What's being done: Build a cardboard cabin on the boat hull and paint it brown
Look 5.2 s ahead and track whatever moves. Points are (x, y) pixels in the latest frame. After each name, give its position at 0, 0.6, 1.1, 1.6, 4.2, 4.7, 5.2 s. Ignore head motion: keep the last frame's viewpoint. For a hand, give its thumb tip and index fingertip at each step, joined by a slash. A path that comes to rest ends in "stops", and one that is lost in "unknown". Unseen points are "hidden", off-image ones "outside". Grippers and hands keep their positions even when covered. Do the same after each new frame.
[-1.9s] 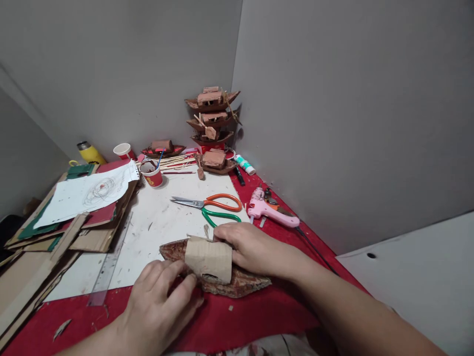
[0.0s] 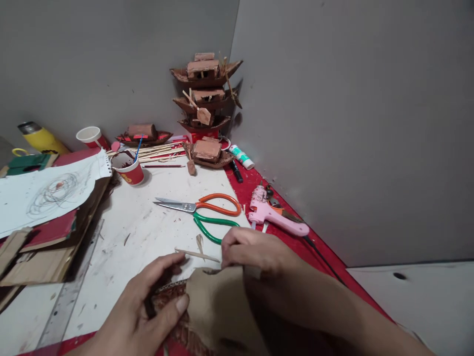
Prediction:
curved cardboard cabin piece with window holes: (221, 309) (282, 208) (226, 271) hidden (222, 301) (181, 319) (180, 272)
brown open boat hull: (204, 321) (186, 285) (188, 298) hidden outside (179, 310) (187, 292)
left hand: (179, 293)/(186, 254) (148, 258)/(155, 259) (148, 252)/(155, 245) (117, 231)/(155, 214) outside (158, 332)/(152, 266) (161, 276)/(166, 232)
right hand: (242, 273)/(231, 287) (249, 208)/(235, 199) (213, 270)/(206, 270) unknown

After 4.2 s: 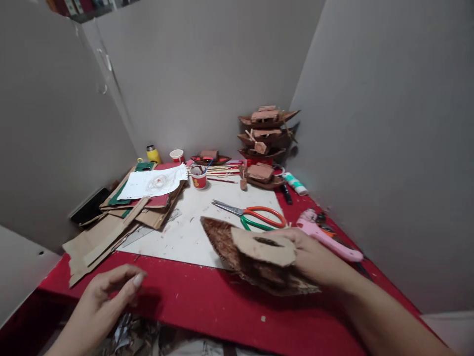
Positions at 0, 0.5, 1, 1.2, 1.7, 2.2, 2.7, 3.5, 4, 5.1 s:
curved cardboard cabin piece with window holes: (264, 247) (233, 258) (236, 233) (239, 228) (244, 229) (235, 229) (241, 241) (238, 235) (242, 239) (201, 181)
brown open boat hull: (253, 262) (232, 252) (241, 253) (243, 250) (241, 245) (230, 233) stops
left hand: (150, 269)/(152, 271) (225, 244)/(218, 225) (228, 224)/(229, 209) (234, 230)/(238, 205) (234, 222)/(227, 196) (227, 222)/(227, 200) (240, 232)/(238, 239) (238, 230)/(240, 218) (239, 222)/(238, 225) (197, 177)/(197, 174)
right hand: (259, 250)/(263, 260) (246, 243)/(240, 246) (249, 224)/(240, 222) (250, 216)/(242, 215) (254, 221)/(245, 208) (255, 211)/(245, 200) (244, 231)/(244, 232) (248, 235)/(235, 239) (247, 231)/(241, 234) (268, 227)/(255, 219)

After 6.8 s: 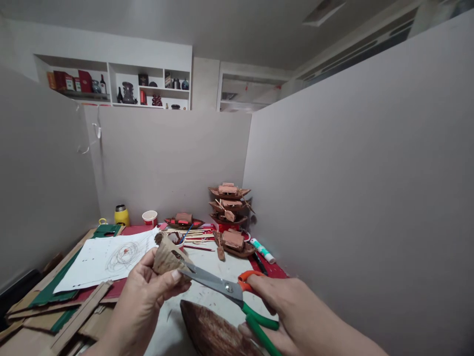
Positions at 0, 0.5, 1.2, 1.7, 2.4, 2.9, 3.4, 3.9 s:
curved cardboard cabin piece with window holes: (170, 258) (171, 260) (173, 265) (180, 271) (188, 273) (191, 278) stops
scissors with orange and green handles: (237, 294) (237, 294) (241, 305) (240, 309) (245, 308) (244, 312) (248, 313) (253, 313)
left hand: (184, 265)/(177, 250) (186, 267)/(178, 253) (190, 272)/(182, 255) (195, 280)/(186, 257) (190, 273)/(189, 269) (200, 283)/(197, 283) (201, 288)/(196, 284) (197, 280)/(194, 274)
right hand: (249, 315)/(255, 312) (248, 316)/(256, 314) (245, 330)/(258, 330) (246, 332)/(257, 334) (254, 329)/(264, 332) (246, 335)/(261, 336) (250, 335)/(263, 336) (258, 329)/(268, 333)

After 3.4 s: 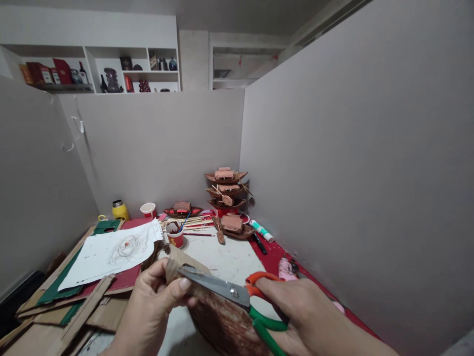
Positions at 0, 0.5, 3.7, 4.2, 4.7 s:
curved cardboard cabin piece with window holes: (185, 270) (186, 270) (184, 258) (205, 283) (208, 288)
scissors with orange and green handles: (243, 296) (248, 295) hidden (241, 276) (239, 272)
left hand: (193, 278)/(189, 274) (188, 271)/(187, 265) (180, 256)/(182, 258) (201, 273)/(200, 276) (206, 284)/(206, 293)

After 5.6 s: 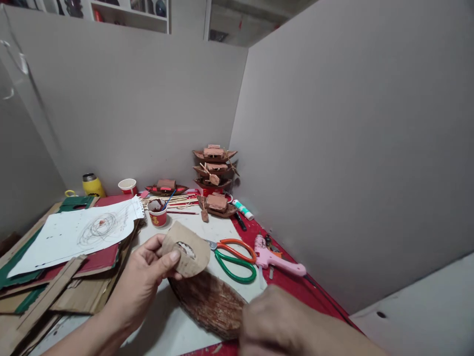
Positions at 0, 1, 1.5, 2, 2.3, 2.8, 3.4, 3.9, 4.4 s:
curved cardboard cabin piece with window holes: (185, 250) (215, 292) (216, 294) (214, 296) (213, 294) (210, 289) (207, 289) (207, 288) (208, 292)
brown open boat hull: (210, 302) (213, 300) (210, 290) (205, 290) (204, 288) (201, 287) (200, 287) (201, 289) (204, 295)
left hand: (182, 248)/(182, 244) (201, 293)/(209, 278) (193, 298)/(207, 288) (188, 304)/(204, 286) (188, 299)/(202, 283) (188, 295)/(201, 280) (189, 296)/(199, 281) (190, 296)/(198, 282) (192, 310)/(201, 288)
right hand: (246, 313)/(251, 337) (228, 287)/(222, 289) (230, 291)/(223, 291) (225, 290)/(224, 292) (224, 286)/(222, 290) (227, 284)/(217, 283) (224, 285)/(213, 284) (222, 283)/(208, 275) (220, 286)/(213, 286)

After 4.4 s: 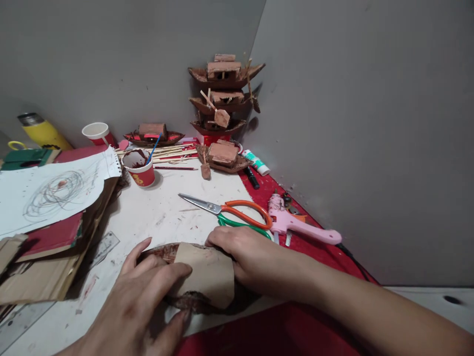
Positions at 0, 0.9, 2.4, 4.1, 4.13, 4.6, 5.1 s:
curved cardboard cabin piece with window holes: (204, 275) (194, 309) (192, 323) (157, 275) (157, 276) (169, 302) (170, 279)
brown open boat hull: (199, 277) (188, 310) (197, 346) (165, 321) (166, 322) (170, 355) (174, 332)
pink hot glue gun: (300, 225) (300, 225) (300, 225) (338, 213) (350, 213) (359, 331) (264, 340)
left hand: (181, 305)/(193, 279) outside (165, 355)/(179, 284) (171, 300)/(166, 300) (172, 300)/(168, 298) (179, 317)/(183, 315) (176, 296)/(181, 308)
right hand: (221, 262)/(210, 261) (212, 282)/(203, 279) (220, 286)/(206, 291) (348, 235)/(325, 219) (355, 235)/(332, 218) outside outside

